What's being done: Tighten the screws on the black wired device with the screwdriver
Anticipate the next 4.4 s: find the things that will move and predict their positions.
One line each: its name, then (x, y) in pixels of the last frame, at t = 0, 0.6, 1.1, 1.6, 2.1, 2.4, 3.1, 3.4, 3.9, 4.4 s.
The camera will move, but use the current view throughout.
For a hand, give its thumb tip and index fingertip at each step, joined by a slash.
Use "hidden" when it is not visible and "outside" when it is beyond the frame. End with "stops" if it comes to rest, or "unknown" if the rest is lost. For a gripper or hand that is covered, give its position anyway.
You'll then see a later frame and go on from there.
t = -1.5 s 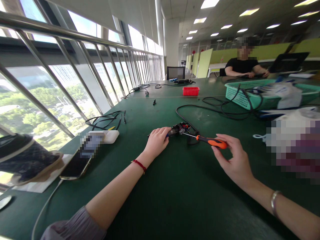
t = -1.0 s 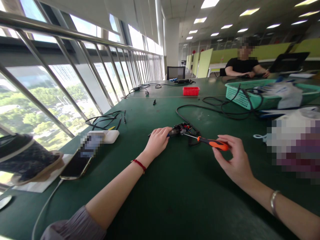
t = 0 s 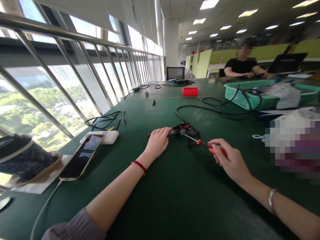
orange and black screwdriver: (205, 145) (204, 147) (207, 145) (208, 144) (207, 145) (208, 145) (208, 142) stops
right hand: (212, 147)/(209, 146) (210, 150)/(206, 149) (214, 147)/(210, 148) (215, 146)/(211, 147) (214, 146)/(210, 147) (215, 146)/(211, 147) (214, 146)/(212, 142) (214, 145)/(214, 138) (217, 145)/(219, 136) (216, 144)/(218, 136)

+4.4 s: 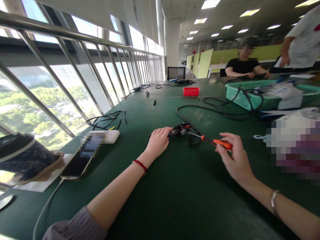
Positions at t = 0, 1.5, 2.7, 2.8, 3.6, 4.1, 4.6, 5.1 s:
right hand: (217, 144)/(219, 136) (217, 145)/(213, 142) (216, 145)/(211, 143) (217, 144)/(212, 141) (218, 144)/(216, 138) (218, 143)/(214, 141) (217, 144)/(217, 140) (216, 146)/(220, 137)

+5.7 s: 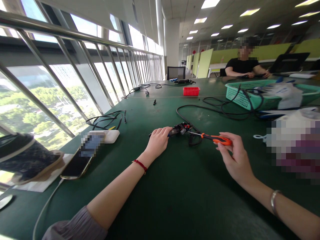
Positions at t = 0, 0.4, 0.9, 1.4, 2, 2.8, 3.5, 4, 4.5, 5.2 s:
right hand: (219, 144)/(219, 135) (218, 142)/(216, 139) (217, 143)/(215, 138) (216, 144)/(216, 138) (215, 145)/(213, 143) (216, 144)/(219, 136) stops

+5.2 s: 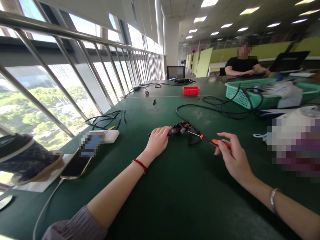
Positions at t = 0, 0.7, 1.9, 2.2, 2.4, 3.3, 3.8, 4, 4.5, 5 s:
right hand: (219, 142)/(217, 136) (221, 142)/(218, 135) (219, 142)/(214, 139) (218, 143)/(221, 133) (218, 142)/(212, 141) (216, 144)/(221, 132) (216, 143)/(218, 133) (216, 144)/(221, 131) (220, 141)/(214, 138) (217, 143)/(214, 140)

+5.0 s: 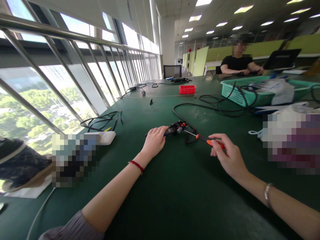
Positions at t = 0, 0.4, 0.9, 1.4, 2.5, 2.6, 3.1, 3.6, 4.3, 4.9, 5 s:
orange and black screwdriver: (205, 140) (205, 136) (206, 136) (206, 138) (206, 137) (205, 139) (205, 138) (205, 138) (203, 140) (198, 151) (197, 153)
left hand: (164, 136)/(169, 129) (163, 136)/(168, 129) (163, 136)/(168, 129) (163, 137)/(169, 129) (163, 136)/(168, 128) (163, 136)/(168, 129) (163, 136)/(169, 129) (163, 136)/(168, 129) (164, 136)/(168, 129) (166, 136)/(163, 127) (163, 136)/(161, 128)
right hand: (212, 142)/(210, 138) (212, 143)/(215, 132) (212, 142)/(213, 133) (215, 138)/(211, 137) (211, 142)/(213, 134) (211, 141)/(210, 138) (210, 143)/(213, 134) (209, 144)/(212, 134) (207, 146)/(209, 137) (199, 159)/(193, 152) (199, 162)/(192, 155)

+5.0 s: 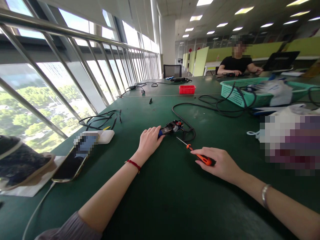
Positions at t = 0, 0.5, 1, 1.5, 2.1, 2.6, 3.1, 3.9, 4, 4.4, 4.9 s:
orange and black screwdriver: (196, 153) (194, 158) (194, 158) (207, 143) (203, 148) (202, 150) (201, 150) (212, 146) (212, 147) (207, 153) (204, 157)
black wired device: (166, 130) (129, 123) (126, 124) (174, 133) (175, 132) (175, 132) (175, 132) (174, 133) (174, 133) stops
left hand: (163, 135)/(160, 127) (128, 128)/(123, 121) (124, 127)/(124, 122) (164, 136)/(167, 129) (156, 135)/(156, 128) (148, 133)/(151, 131) (146, 136)/(149, 139) (171, 142)/(173, 143) (170, 142)/(172, 142) (174, 145)/(176, 146) (179, 144)/(181, 144)
right hand: (198, 162)/(191, 155) (197, 168)/(190, 161) (197, 167)/(190, 159) (208, 149)/(205, 143) (201, 156)/(198, 152) (201, 159)/(196, 154) (201, 159)/(196, 154) (213, 147)/(211, 147) (213, 149)/(211, 149) (208, 158)/(205, 156) (205, 165)/(202, 160)

